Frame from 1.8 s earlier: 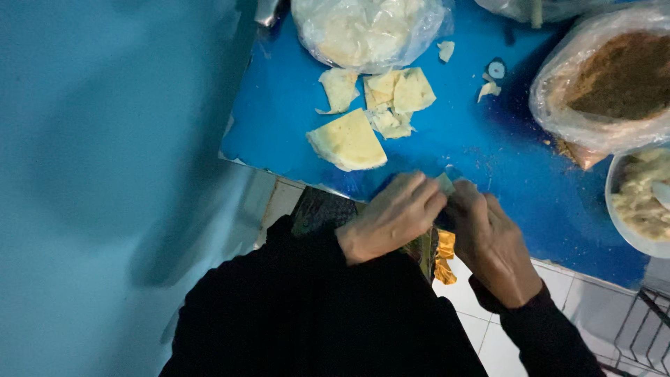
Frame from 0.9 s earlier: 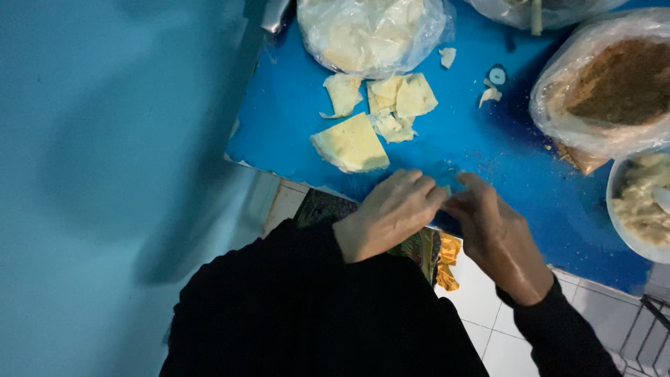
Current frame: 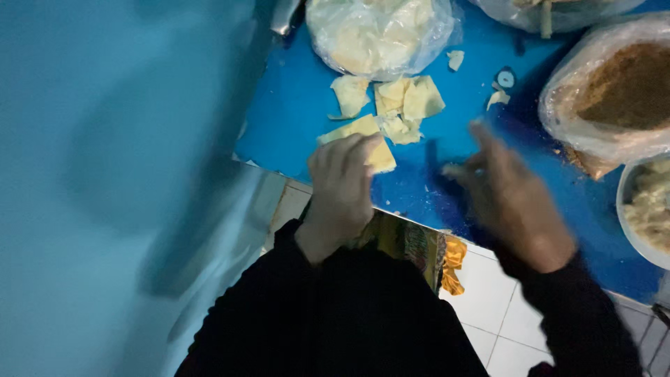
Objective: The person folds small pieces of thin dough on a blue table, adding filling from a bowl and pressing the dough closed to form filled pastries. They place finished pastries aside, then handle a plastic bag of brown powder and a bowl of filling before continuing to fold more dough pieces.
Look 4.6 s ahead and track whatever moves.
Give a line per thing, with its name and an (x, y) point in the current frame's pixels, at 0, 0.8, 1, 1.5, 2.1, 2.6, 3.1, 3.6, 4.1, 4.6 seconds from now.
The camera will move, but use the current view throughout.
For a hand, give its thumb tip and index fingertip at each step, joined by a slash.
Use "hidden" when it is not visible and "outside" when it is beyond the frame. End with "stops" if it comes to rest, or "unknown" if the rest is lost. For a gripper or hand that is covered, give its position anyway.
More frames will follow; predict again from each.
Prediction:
thin dough wrapper: (365, 134) (341, 138) (350, 144) (414, 133) (468, 190) (462, 192) (448, 201) (447, 200) (451, 196) (454, 197)
left hand: (372, 165)/(376, 135) (338, 164)/(346, 151) (328, 164)/(335, 151) (378, 172)/(375, 155) (467, 188)/(462, 159) (433, 208)/(436, 205) (422, 215)/(427, 207) stops
right hand: (454, 179)/(479, 125) (360, 170)/(360, 115) (368, 153)/(372, 104) (459, 124)/(478, 84) (490, 175)/(482, 120) (507, 213)/(493, 176) (475, 195)/(446, 165) (476, 202)/(450, 172) (494, 223)/(473, 206) (580, 96)/(612, 62)

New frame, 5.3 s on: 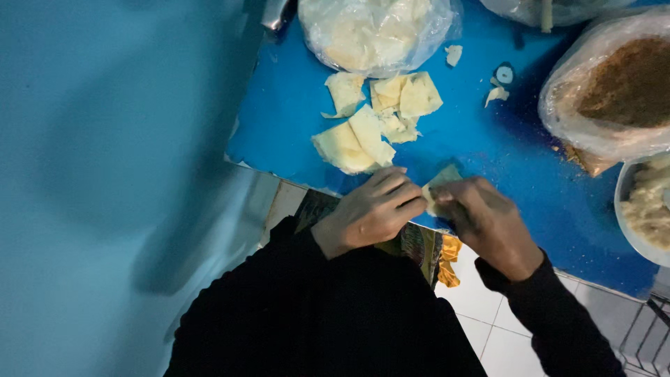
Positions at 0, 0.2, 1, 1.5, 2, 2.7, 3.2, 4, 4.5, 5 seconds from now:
thin dough wrapper: (442, 188) (444, 194) (450, 187) (449, 178) (454, 177) (452, 174) (454, 177) hidden hidden hidden
thin dough wrapper: (370, 134) (370, 134) (370, 134) (370, 134) (370, 134) (370, 134) (370, 134) (374, 152) (429, 153) (453, 176)
left hand: (412, 212)/(421, 206) (416, 210)/(422, 203) (431, 217)/(441, 204) (438, 212)/(448, 196) (444, 186)/(439, 186) (437, 190)/(442, 178) (433, 216)/(427, 190) (375, 133)/(374, 127) (424, 150)/(423, 112) (433, 208)/(442, 184)
right hand: (440, 207)/(443, 193) (477, 219)/(460, 193) (469, 216)/(480, 187) (458, 196)/(466, 163) (456, 200)/(461, 147) (463, 196)/(474, 152) (470, 214)/(470, 179) (509, 112)/(544, 50) (448, 154)/(473, 99) (455, 217)/(465, 169)

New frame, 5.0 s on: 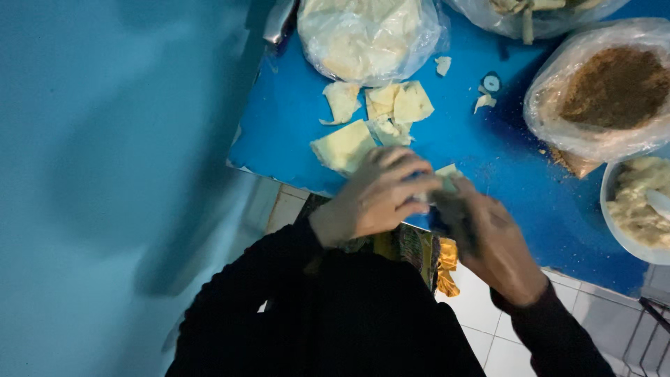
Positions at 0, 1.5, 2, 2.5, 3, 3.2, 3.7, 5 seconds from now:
thin dough wrapper: (446, 178) (449, 201) (449, 201) (448, 202) (448, 202) (445, 203) (438, 192) (447, 190)
left hand: (428, 209)/(436, 185) (418, 237)/(432, 217) (417, 237)/(431, 217) (418, 236)/(430, 218) (417, 221)/(423, 203) (417, 203)/(417, 190) (417, 208)/(410, 196) (431, 212)/(436, 202)
right hand: (449, 218)/(457, 171) (477, 197)/(456, 171) (475, 199)/(464, 180) (578, 170)/(569, 154) (576, 94)/(588, 73) (582, 98)/(595, 82) (441, 214)/(436, 199) (452, 232)/(455, 199)

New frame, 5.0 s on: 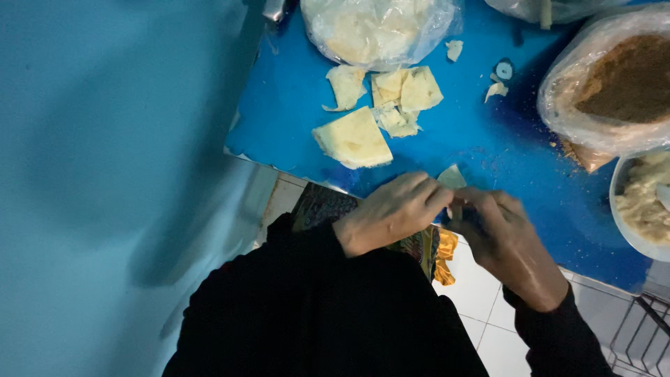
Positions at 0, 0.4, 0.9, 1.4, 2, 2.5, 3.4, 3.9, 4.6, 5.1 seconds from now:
thin dough wrapper: (452, 182) (447, 179) (454, 179) (453, 178) (457, 168) hidden hidden hidden hidden hidden
thin dough wrapper: (354, 138) (354, 138) (354, 138) (354, 138) (354, 138) (354, 138) (348, 132) (442, 103) (478, 160) (458, 180)
left hand: (435, 204)/(441, 194) (431, 212)/(443, 200) (440, 185)/(441, 183) (433, 195)/(440, 183) (453, 183)/(452, 126) (322, 135)/(326, 102) (356, 166)/(362, 155) (364, 158)/(364, 143) (455, 181)/(451, 160) (445, 184)/(454, 182)
right hand: (456, 225)/(460, 192) (458, 200)/(463, 177) (464, 189)/(470, 148) (466, 199)/(471, 170) (475, 180)/(486, 134) (457, 125)/(445, 69) (372, 141)/(377, 99) (465, 112)/(479, 72) (488, 188)/(537, 161) (459, 202)/(514, 168)

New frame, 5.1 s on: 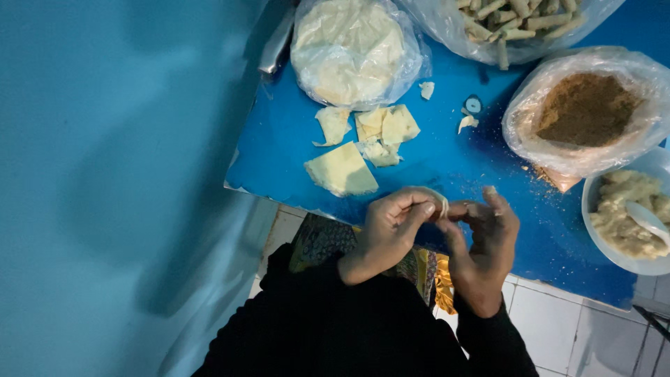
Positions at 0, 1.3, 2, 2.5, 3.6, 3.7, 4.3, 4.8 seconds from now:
thin dough wrapper: (441, 203) (429, 207) (444, 192) (439, 213) (430, 213) (432, 213) (431, 215) (437, 213)
thin dough wrapper: hidden (419, 207) (365, 178) (355, 165) stops
left hand: (429, 207)/(438, 206) (422, 216)/(416, 205) (382, 183)/(382, 169) (419, 235)/(412, 218) (412, 250)/(417, 228) stops
right hand: (444, 224)/(488, 190) (424, 236)/(485, 194) (454, 204)/(488, 165) (564, 252)/(601, 217) (460, 220)/(432, 187) (458, 219)/(433, 183) (451, 217)/(427, 194) (572, 137)/(569, 135)

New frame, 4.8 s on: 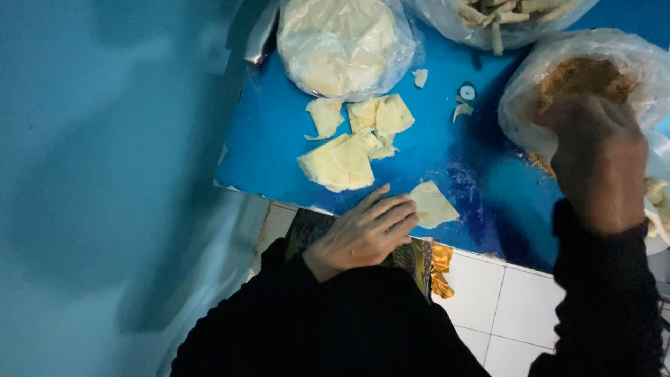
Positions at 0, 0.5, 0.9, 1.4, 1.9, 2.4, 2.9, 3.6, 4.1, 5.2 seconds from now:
thin dough wrapper: (432, 205) (430, 206) (418, 204) (429, 207) (429, 203) (429, 190) (429, 189) (429, 198) (428, 191) hidden
thin dough wrapper: (350, 161) (350, 161) (350, 161) (350, 161) (350, 161) (350, 161) (350, 161) (350, 161) (350, 161) (432, 173)
left hand: (408, 242)/(416, 219) (406, 218)/(397, 198) (405, 215)/(397, 208) (410, 217)/(404, 215) (405, 237)/(422, 209) (415, 214)/(428, 200) (417, 211)/(421, 200) (417, 214)/(413, 207) (426, 221)/(421, 174) (364, 165)/(356, 161)
right hand: (565, 125)/(562, 122) (548, 90)/(570, 68) (425, 215)/(434, 196) (453, 215)/(460, 203) (457, 217)/(460, 189) (434, 213)/(436, 175) (437, 211)/(438, 190) (441, 216)/(447, 181) (441, 214)/(439, 173) (455, 167)/(464, 118)

